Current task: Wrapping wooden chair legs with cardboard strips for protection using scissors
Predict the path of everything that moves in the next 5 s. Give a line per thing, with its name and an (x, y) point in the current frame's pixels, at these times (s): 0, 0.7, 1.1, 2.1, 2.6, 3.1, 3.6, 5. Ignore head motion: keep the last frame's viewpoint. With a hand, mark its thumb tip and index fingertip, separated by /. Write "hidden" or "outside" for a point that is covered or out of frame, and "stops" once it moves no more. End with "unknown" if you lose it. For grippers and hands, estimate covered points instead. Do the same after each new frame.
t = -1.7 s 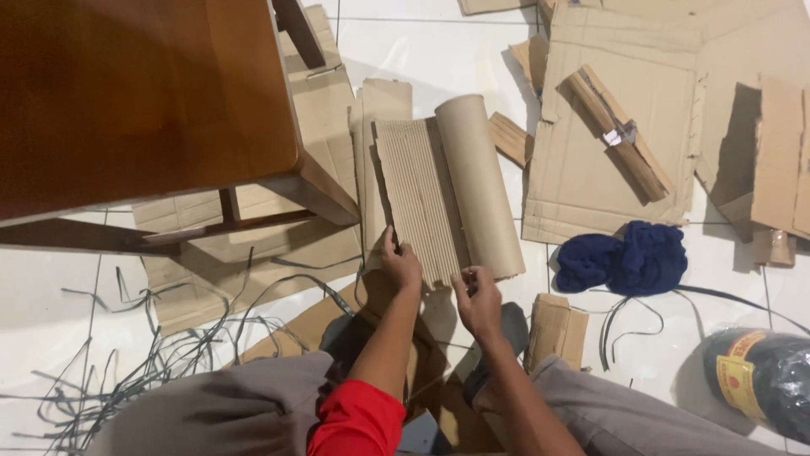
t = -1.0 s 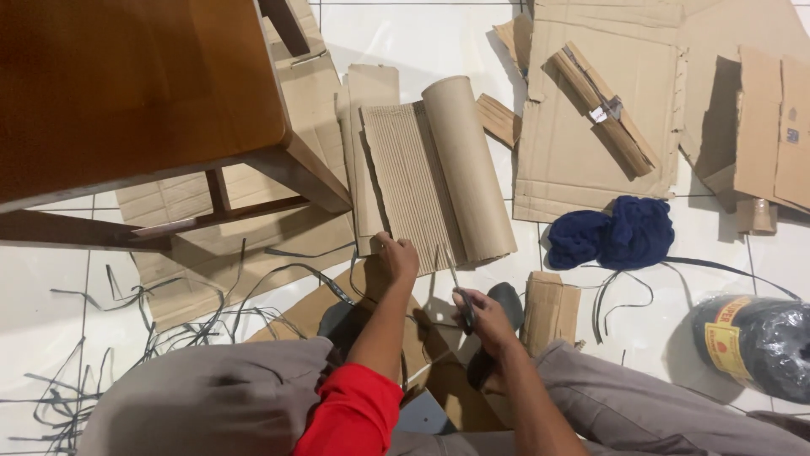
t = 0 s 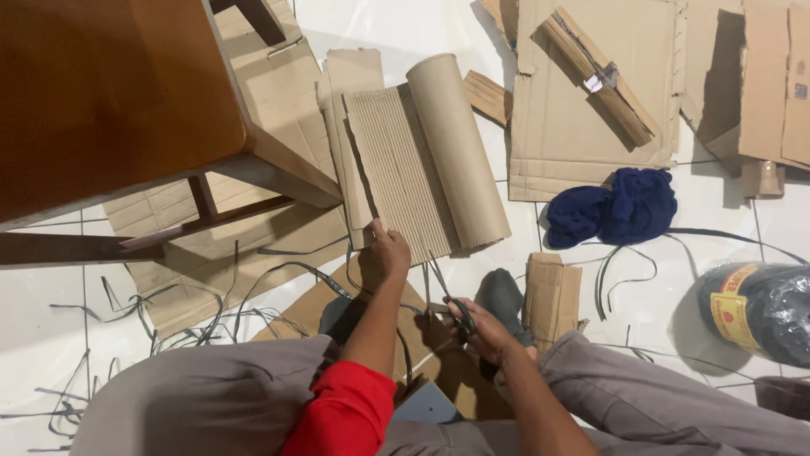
scissors: (452, 303) (449, 296) (449, 293) (446, 305) (440, 290) (440, 290) (441, 282) (441, 263)
corrugated cardboard strip: (381, 179) (384, 187) (381, 189) (365, 252) stops
corrugated cardboard strip: hidden hidden hidden (409, 173) (390, 168) (391, 171) (390, 173) (388, 185)
left hand: (393, 234)/(385, 222) (390, 231)/(384, 222) (389, 228)/(385, 222) (449, 258)/(397, 232) (403, 244)/(390, 246) (408, 248)/(393, 252) (412, 251)/(397, 254) (418, 260)/(407, 261)
right hand: (450, 306)/(449, 302) (446, 302)/(444, 291) (448, 301)/(443, 290) (435, 305)/(437, 291) (441, 299)/(436, 288) (443, 298)/(436, 286) (444, 290)/(437, 283) (441, 267)/(446, 273)

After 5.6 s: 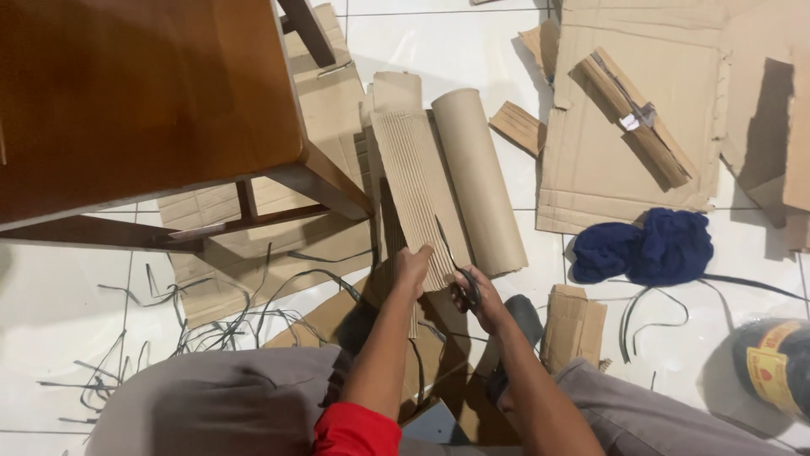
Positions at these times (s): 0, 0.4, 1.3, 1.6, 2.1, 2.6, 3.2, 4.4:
scissors: (456, 269) (455, 260) (452, 239) (448, 242) (447, 233) (443, 225) (440, 215) (442, 201)
corrugated cardboard strip: (413, 199) (413, 199) (414, 208) (412, 216) (419, 219) (418, 225) (420, 229) (426, 243)
left hand: (429, 247)/(412, 251) (434, 246)/(415, 253) (437, 258)/(418, 262) (441, 258)/(424, 260) (429, 232)/(419, 242) (435, 234)/(415, 246) (430, 243)/(421, 250) (456, 243)/(430, 259)
right hand: (456, 273)/(457, 279) (454, 261)/(456, 268) (450, 240)/(453, 245) (443, 247)/(450, 252) (438, 238)/(443, 242) (437, 228)/(440, 232) (434, 216)/(438, 222) (424, 199)/(433, 198)

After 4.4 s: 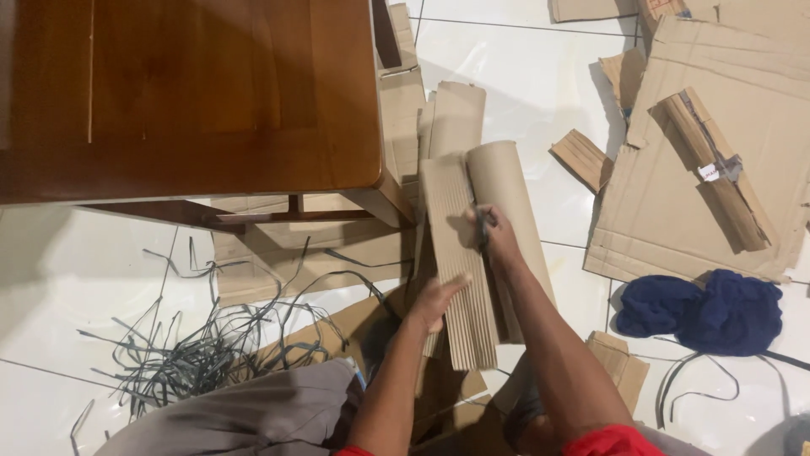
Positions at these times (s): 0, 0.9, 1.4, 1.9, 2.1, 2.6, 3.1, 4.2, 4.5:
scissors: (481, 218) (466, 210) (486, 211) (439, 304) (436, 318) hidden hidden hidden hidden
corrugated cardboard roll: (515, 232) (515, 232) (515, 232) (515, 232) (515, 232) (505, 261) (525, 224) outside outside
corrugated cardboard strip: (458, 262) (472, 276) (476, 298) (439, 243) (441, 238) (455, 242) (492, 241) (494, 178) (483, 197)
left hand: (491, 268)/(459, 275) (471, 292)/(472, 287) (476, 322)/(483, 312) (446, 278)/(437, 280) (440, 277)/(437, 280) (462, 269)/(450, 273) (493, 255)/(476, 263) (496, 209)/(485, 223) (485, 241)/(490, 240)
right hand: (463, 213)/(472, 212) (476, 194)/(487, 200) (501, 182)/(510, 190) (463, 279)/(482, 269) (477, 307)/(481, 303) (518, 301)/(555, 279) (525, 290)/(555, 258) (538, 79)/(599, 46) (521, 54)/(556, 22)

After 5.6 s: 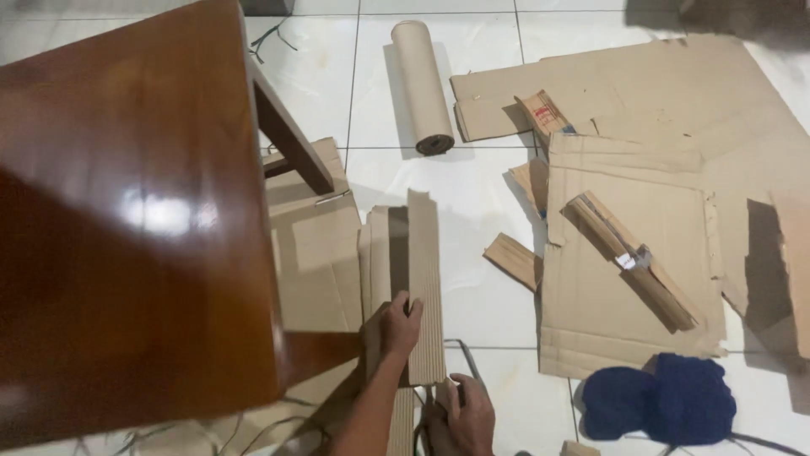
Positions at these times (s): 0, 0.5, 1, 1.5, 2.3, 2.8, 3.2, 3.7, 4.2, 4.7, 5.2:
corrugated cardboard strip: (401, 399) (401, 399) (409, 383) (475, 343) (418, 389) (459, 399) (451, 371) (449, 364) (450, 368) (449, 362) (441, 364)
corrugated cardboard strip: (424, 288) (386, 351) (350, 381) (348, 376) (400, 398) (455, 395) (448, 366) (449, 358) (450, 359) (449, 354) (443, 356)
left hand: (419, 301)/(411, 306) (354, 363)/(356, 361) (322, 396)/(325, 392) (315, 381)/(325, 378) (392, 402)/(397, 389) (445, 401)/(454, 374) (447, 378)/(430, 343) (441, 365)/(442, 346) (439, 375)/(456, 357) (434, 364)/(442, 342) (450, 373)/(451, 364)
right hand: (451, 388)/(453, 380) (433, 383)/(439, 390) (397, 422)/(433, 399) (470, 389)/(484, 371) outside/(455, 392) (462, 452)/(486, 390) (464, 436)/(501, 387) (459, 434)/(494, 389) (457, 430)/(493, 390) (452, 438)/(487, 393) (451, 429)/(479, 383)

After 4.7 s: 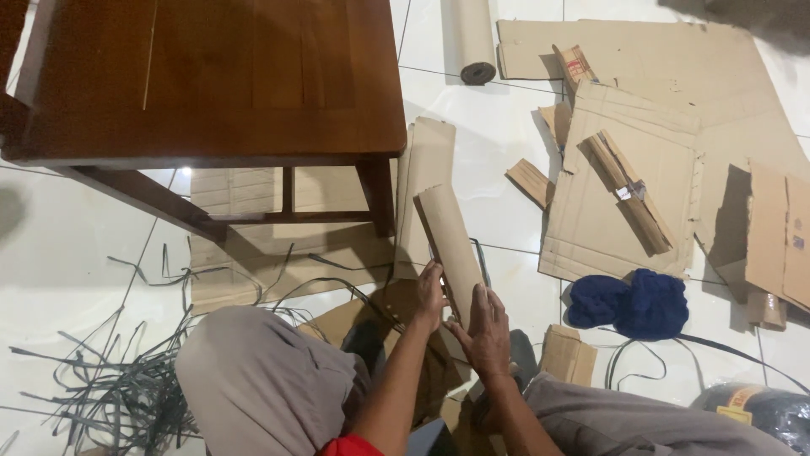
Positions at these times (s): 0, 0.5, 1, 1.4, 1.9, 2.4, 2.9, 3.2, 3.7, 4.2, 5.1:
scissors: (441, 286) (441, 286) (441, 286) (441, 286) (451, 280) (451, 283) (455, 295) (477, 289) (482, 309) (449, 306) (439, 341)
corrugated cardboard strip: (454, 258) (448, 259) (460, 292) (416, 290) (362, 276) (360, 270) (353, 270) (364, 263) (386, 264) (346, 279) (332, 273)
corrugated cardboard strip: (451, 261) (446, 261) (460, 292) (416, 290) (362, 276) (360, 270) (353, 270) (364, 263) (386, 264) (346, 279) (332, 273)
left hand: (438, 267)/(442, 259) (453, 270)/(452, 269) (484, 297)/(465, 292) (436, 285)/(432, 285) (372, 263)/(377, 265) (371, 258)/(369, 256) (363, 256)/(360, 254) (372, 249)/(372, 247) (404, 257)/(402, 254) (404, 257)/(411, 263) (386, 251)/(389, 248)
right hand: (448, 327)/(480, 286) (447, 321)/(473, 284) (484, 321)/(486, 285) (468, 313)/(470, 270) (428, 320)/(439, 294) (439, 314)/(450, 296) (449, 309)/(472, 290) (465, 287)/(477, 264) (470, 270)/(478, 278) (420, 294)/(440, 277) (440, 326)/(432, 311)

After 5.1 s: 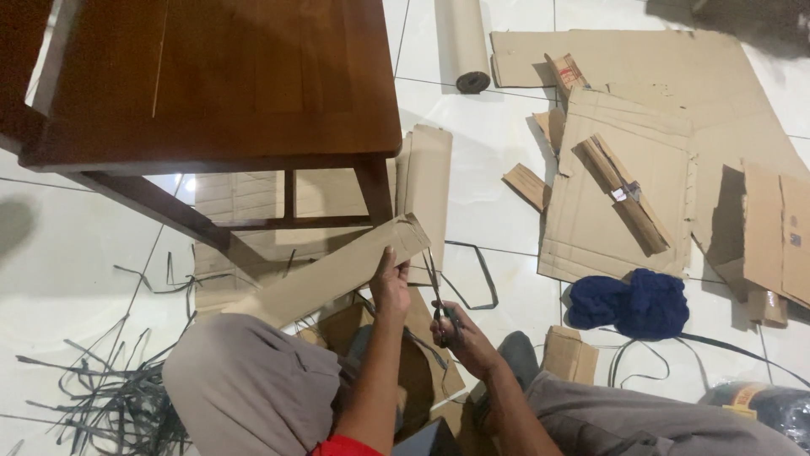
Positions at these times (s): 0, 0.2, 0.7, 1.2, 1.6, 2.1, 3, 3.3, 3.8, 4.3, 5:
scissors: (439, 301) (440, 302) (441, 303) (449, 298) (448, 299) (457, 297) (467, 300) (479, 306) (481, 299) (483, 290) (483, 290)
corrugated cardboard strip: (335, 274) (335, 272) (343, 270) (355, 270) (356, 269) (363, 266) (369, 263) (350, 268) (348, 273) (352, 270) (350, 254)
corrugated cardboard strip: (335, 274) (335, 272) (343, 270) (355, 270) (356, 269) (363, 266) (369, 263) (350, 268) (348, 273) (352, 270) (350, 254)
small cardboard offcut: hidden hidden hidden hidden hidden (466, 262) (455, 305) (455, 305) (455, 305) (448, 313) (441, 309)
left hand: (387, 251)/(390, 248) (384, 251)/(389, 247) (408, 256)/(416, 257) (426, 257)/(424, 258) (426, 260)/(427, 265) (442, 269)/(439, 274) (453, 283)/(440, 282) (436, 277)/(423, 279) (427, 282)/(415, 289) (427, 287)/(415, 290) (429, 276)/(420, 277)
right hand: (442, 320)/(434, 307) (447, 319)/(433, 309) (445, 320)/(434, 310) (447, 308)/(440, 298) (440, 311)/(441, 301) (446, 301)/(449, 295) (450, 303)/(463, 300) (467, 323)/(483, 316) (481, 317)/(484, 321) (452, 320)/(449, 313) (444, 313)/(448, 301)

